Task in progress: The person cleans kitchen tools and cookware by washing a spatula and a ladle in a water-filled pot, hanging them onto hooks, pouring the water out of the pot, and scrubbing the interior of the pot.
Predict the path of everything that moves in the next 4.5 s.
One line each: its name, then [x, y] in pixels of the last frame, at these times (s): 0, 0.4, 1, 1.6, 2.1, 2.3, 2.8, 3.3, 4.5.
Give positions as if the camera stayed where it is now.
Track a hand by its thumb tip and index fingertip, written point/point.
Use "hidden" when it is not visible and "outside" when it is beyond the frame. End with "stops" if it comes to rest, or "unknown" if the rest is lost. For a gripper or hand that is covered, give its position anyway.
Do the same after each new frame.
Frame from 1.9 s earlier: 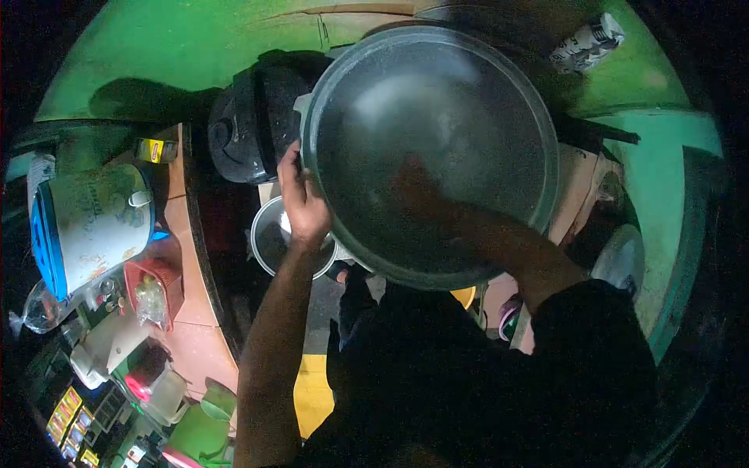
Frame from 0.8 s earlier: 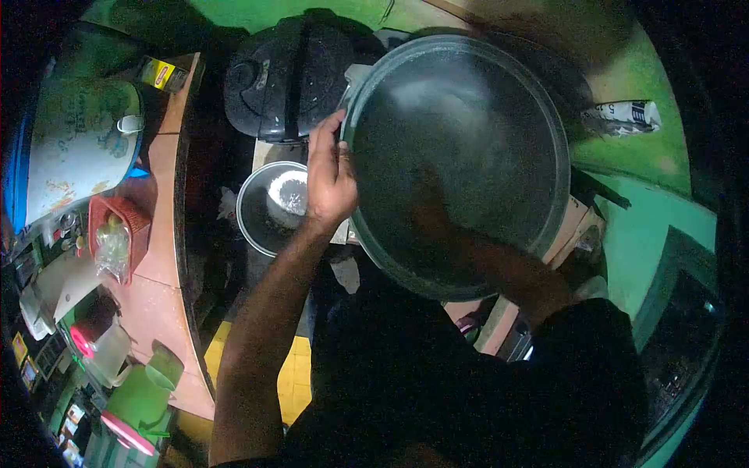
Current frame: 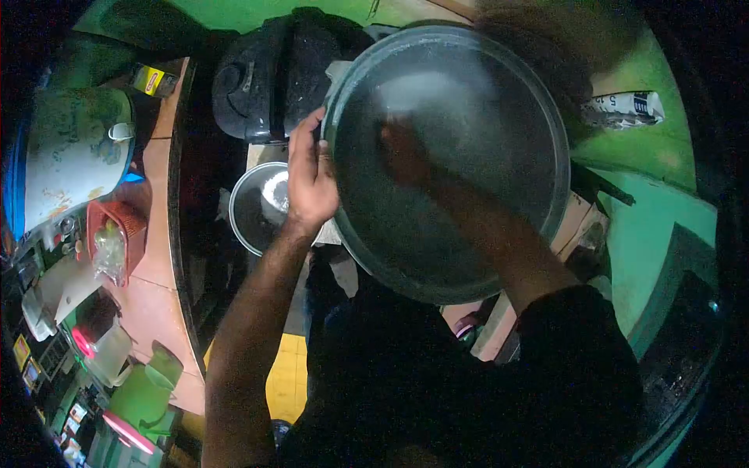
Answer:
dark scouring pad: [383, 131] [463, 188] hidden hidden [474, 181] [468, 180] [452, 179] [437, 179] [377, 107]
right hand: [381, 153]/[388, 125] [466, 191]/[462, 182] [460, 113]/[459, 106] [374, 189]/[375, 185] [468, 188]/[472, 177] [397, 197]/[397, 176] [429, 178]/[435, 155] [433, 182]/[438, 165] [388, 109]/[388, 97]

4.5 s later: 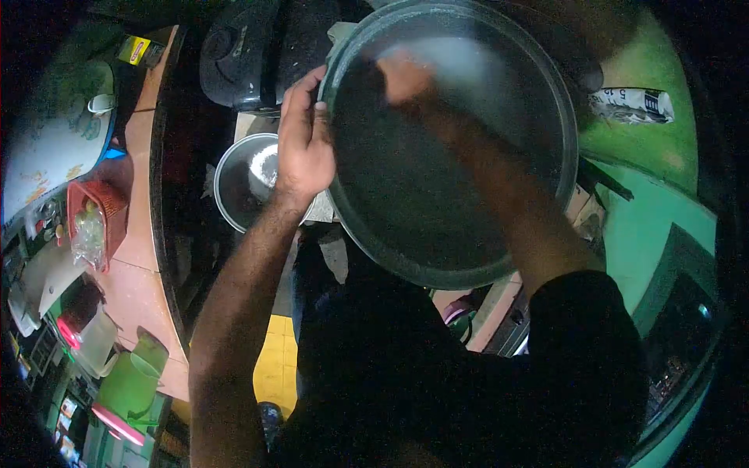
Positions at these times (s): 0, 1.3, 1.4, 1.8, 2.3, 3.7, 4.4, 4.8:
dark scouring pad: [378, 77] [382, 113] [430, 98] hidden hidden [423, 159] hidden hidden
right hand: [390, 80]/[390, 67] [389, 137]/[394, 111] [431, 133]/[437, 113] [395, 179]/[391, 164] [507, 133]/[505, 126] [425, 151]/[429, 138] [440, 188]/[442, 167] [405, 76]/[409, 61]

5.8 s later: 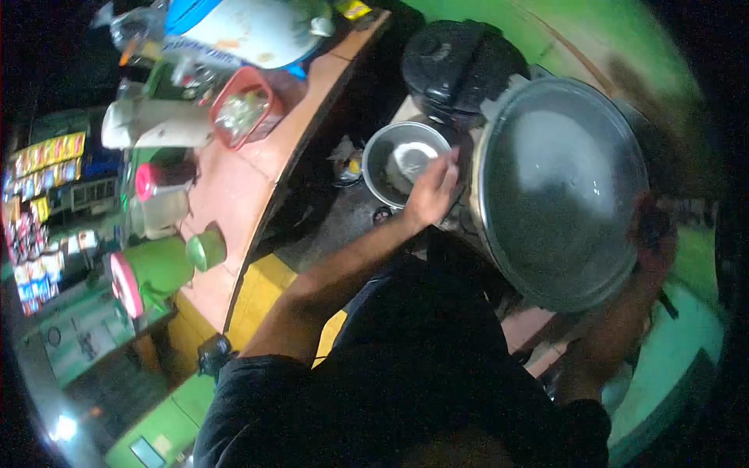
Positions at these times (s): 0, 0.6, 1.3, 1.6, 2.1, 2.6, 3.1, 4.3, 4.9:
large aluminium pot: [564, 194] [564, 194] [564, 194] [564, 194] [564, 194] [564, 194] [564, 194] [573, 202] [518, 322]
dark scouring pad: [653, 222] hidden hidden hidden [620, 318] [620, 318] [620, 318] hidden hidden
left hand: [452, 171]/[452, 157] [331, 260]/[332, 258] [448, 160]/[453, 163] [428, 153]/[432, 154] [387, 178]/[395, 177] [355, 199]/[363, 197] [345, 212]/[352, 212] [521, 81]/[519, 90] [326, 147]/[356, 152]
right hand: [635, 215]/[631, 200] [539, 226]/[536, 212] [636, 308]/[640, 308] [642, 297]/[649, 299] [555, 157]/[572, 144] [523, 128]/[536, 118] [492, 197]/[488, 186] [635, 290]/[632, 285] [653, 425]/[657, 403]

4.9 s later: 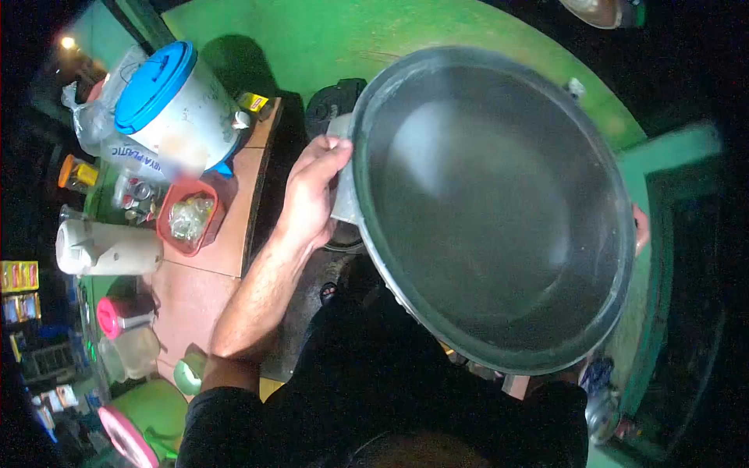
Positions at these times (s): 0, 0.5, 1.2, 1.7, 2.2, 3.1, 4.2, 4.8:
large aluminium pot: [489, 211] [447, 345] [407, 339] [385, 315] [384, 311] [383, 315] [391, 274] [371, 244]
left hand: [344, 142]/[353, 148] [309, 310]/[321, 311] [288, 299]/[303, 301] [280, 272]/[295, 279] [283, 264]/[303, 275] [293, 272]/[313, 282] [301, 260]/[318, 265] [310, 256]/[325, 262]
right hand: [631, 203]/[619, 194] [590, 325]/[575, 322] [559, 336]/[538, 336] [537, 300]/[519, 300] [541, 285]/[530, 286] [529, 249]/[518, 259] [508, 83]/[514, 69] [349, 41]/[348, 30]

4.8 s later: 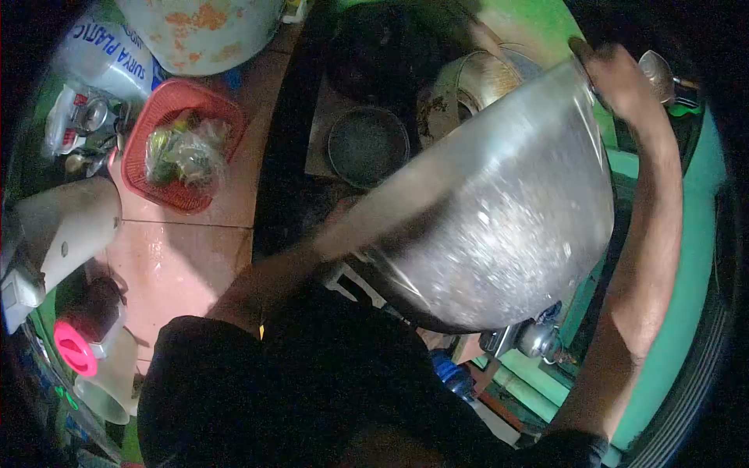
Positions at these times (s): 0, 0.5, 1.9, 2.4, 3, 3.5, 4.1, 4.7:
large aluminium pot: [486, 211] [537, 225] [513, 132] [506, 129] [494, 130] [490, 127] [498, 95] [503, 80]
left hand: [363, 201]/[378, 208] [455, 113]/[465, 130] [467, 54]/[454, 50] [450, 55]/[454, 49] [451, 54]/[445, 44] [489, 88]/[485, 73] [484, 141]/[477, 119] [457, 120]/[449, 99]
right hand: [587, 67]/[575, 43] [627, 268]/[611, 263] [540, 177]/[536, 178] [538, 175]/[537, 173] [525, 178]/[522, 181] [364, 313]/[359, 317] [389, 259]/[391, 258] [386, 256]/[384, 258]

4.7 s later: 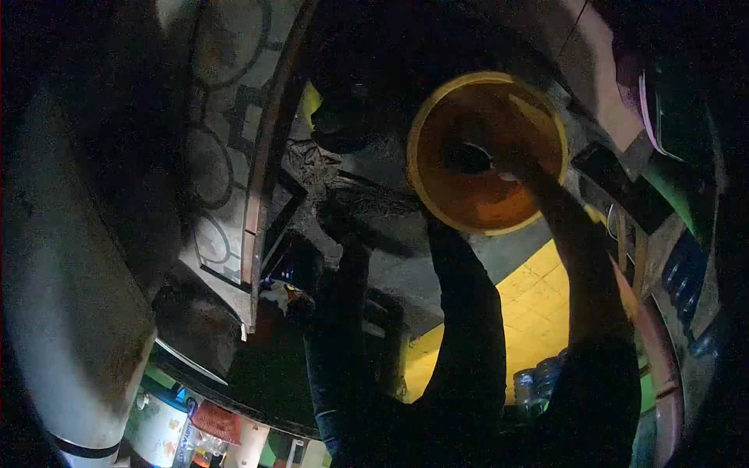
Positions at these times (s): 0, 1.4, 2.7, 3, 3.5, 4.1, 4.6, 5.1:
metal water dipper with handle: [467, 157] hidden hidden [544, 210] [455, 133] outside hidden hidden
left hand: [99, 382]/[92, 362] [85, 416]/[76, 385] [88, 278]/[48, 216] [108, 225]/[67, 175] [102, 221]/[56, 164] [86, 277]/[45, 223] [63, 279]/[41, 227] [84, 245]/[76, 218]
right hand: [493, 155]/[497, 153] outside unknown

